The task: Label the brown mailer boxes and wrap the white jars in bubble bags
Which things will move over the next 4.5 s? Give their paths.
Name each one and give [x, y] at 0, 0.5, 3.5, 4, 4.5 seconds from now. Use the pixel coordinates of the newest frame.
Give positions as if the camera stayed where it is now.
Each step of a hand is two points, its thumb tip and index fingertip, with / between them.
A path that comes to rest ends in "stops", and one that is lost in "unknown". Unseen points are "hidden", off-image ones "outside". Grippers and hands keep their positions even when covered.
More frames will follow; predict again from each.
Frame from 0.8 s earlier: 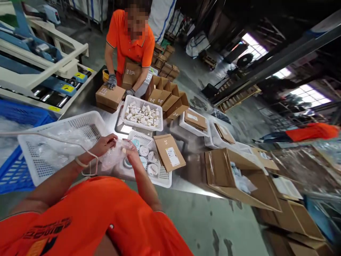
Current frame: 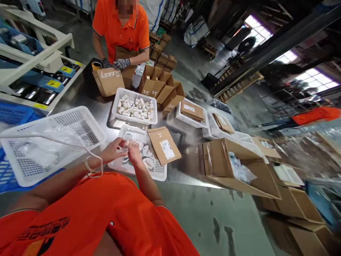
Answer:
clear bubble bag: [122, 151] [117, 150] [107, 138] [116, 141] [124, 147]
stack of round white jars: [138, 146] [138, 146] [133, 146] [136, 144] [128, 145]
left hand: [125, 149]/[122, 144] [115, 139]/[110, 137] [109, 146]/[115, 140] [114, 145]/[116, 135] [122, 148]/[126, 136]
right hand: [124, 140]/[127, 144] [125, 151]/[128, 149] [133, 148]/[140, 143] [128, 147]/[138, 143] [122, 152]/[129, 144]

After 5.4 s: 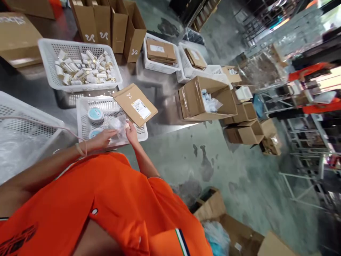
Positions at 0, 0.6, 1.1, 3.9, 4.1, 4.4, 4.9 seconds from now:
clear bubble bag: [117, 130] [111, 133] hidden hidden hidden hidden hidden
stack of round white jars: [116, 127] [111, 133] hidden hidden hidden hidden hidden
clear bubble bag: hidden hidden [22, 132] [73, 125] [73, 123] [85, 127] [102, 125]
stack of round white jars: [96, 114] [96, 114] [96, 114] [98, 113] [80, 127] [84, 128] [99, 123]
left hand: [109, 139]/[119, 134] [35, 142]/[34, 145] outside/[0, 121] [64, 133]/[64, 122] [76, 133]/[76, 127] [81, 134]/[79, 117] [93, 123]/[100, 110]
right hand: [126, 128]/[122, 122] [111, 140]/[110, 132] [90, 132]/[88, 118] [93, 123]/[99, 111] [77, 136]/[84, 119] [85, 134]/[84, 123] [112, 131]/[109, 128]

